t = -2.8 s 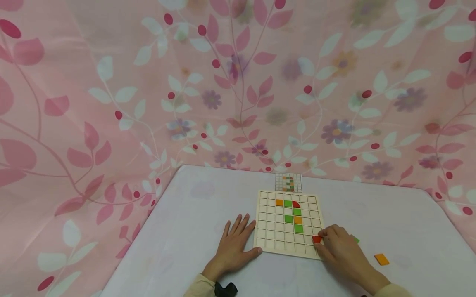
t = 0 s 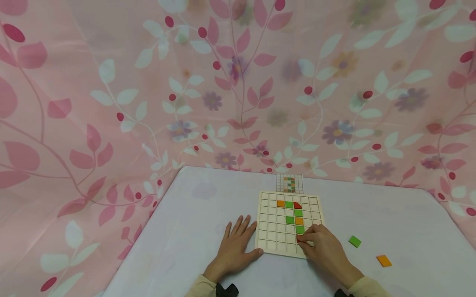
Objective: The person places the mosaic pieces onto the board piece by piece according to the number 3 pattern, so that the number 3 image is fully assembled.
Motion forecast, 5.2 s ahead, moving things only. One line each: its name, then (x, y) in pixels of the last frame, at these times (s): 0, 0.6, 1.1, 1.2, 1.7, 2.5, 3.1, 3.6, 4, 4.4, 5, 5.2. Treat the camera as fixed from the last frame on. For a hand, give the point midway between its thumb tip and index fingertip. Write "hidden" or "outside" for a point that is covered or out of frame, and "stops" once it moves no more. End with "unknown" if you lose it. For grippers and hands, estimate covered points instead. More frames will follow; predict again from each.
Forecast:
green square mosaic tile: (356, 241) (356, 241) (356, 241) (356, 241) (356, 241) (356, 241) (354, 240) (354, 239) (354, 242) (350, 241) (334, 237) (328, 236)
right hand: (298, 244) (297, 243) (299, 243) (302, 243) (334, 237) (356, 248) (359, 245) (357, 243) (357, 246) (353, 243) (337, 240) (331, 239)

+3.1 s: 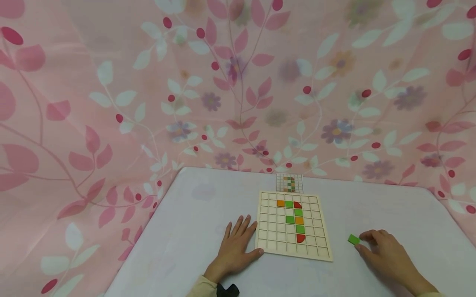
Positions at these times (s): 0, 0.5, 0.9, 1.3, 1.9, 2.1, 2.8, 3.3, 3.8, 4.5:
green square mosaic tile: (354, 239) (354, 238) (354, 241) (350, 240) (334, 236) (329, 235) (313, 230) (305, 230) (292, 235) (292, 237)
right hand: (359, 243) (357, 242) (357, 244) (353, 242) (337, 239) (331, 238) (316, 233) (305, 234) (294, 238) (292, 240)

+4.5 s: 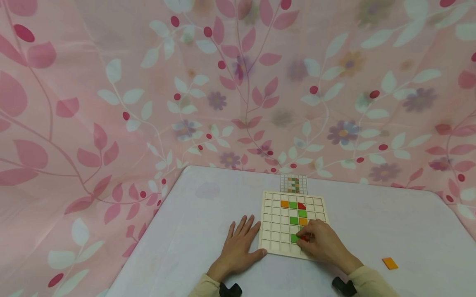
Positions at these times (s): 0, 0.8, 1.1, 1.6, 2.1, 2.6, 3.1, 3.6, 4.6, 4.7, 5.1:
orange square mosaic tile: (390, 263) (390, 263) (390, 263) (390, 263) (390, 263) (390, 263) (391, 264) (390, 265) (391, 263) (389, 262) (373, 260)
right hand: (296, 242) (295, 241) (295, 241) (295, 240) (329, 237) (368, 254) (379, 261) (384, 266) (395, 272) (392, 271) (375, 264)

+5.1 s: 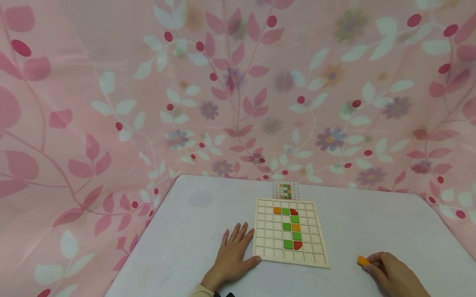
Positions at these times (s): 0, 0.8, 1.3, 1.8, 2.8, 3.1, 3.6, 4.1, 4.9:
orange square mosaic tile: (363, 262) (332, 251) (317, 246) (300, 245) (278, 247) (278, 248) (278, 250) (279, 246) (279, 243)
right hand: (366, 266) (333, 256) (320, 250) (302, 249) (279, 252) (279, 253) (279, 255) (279, 250) (278, 245)

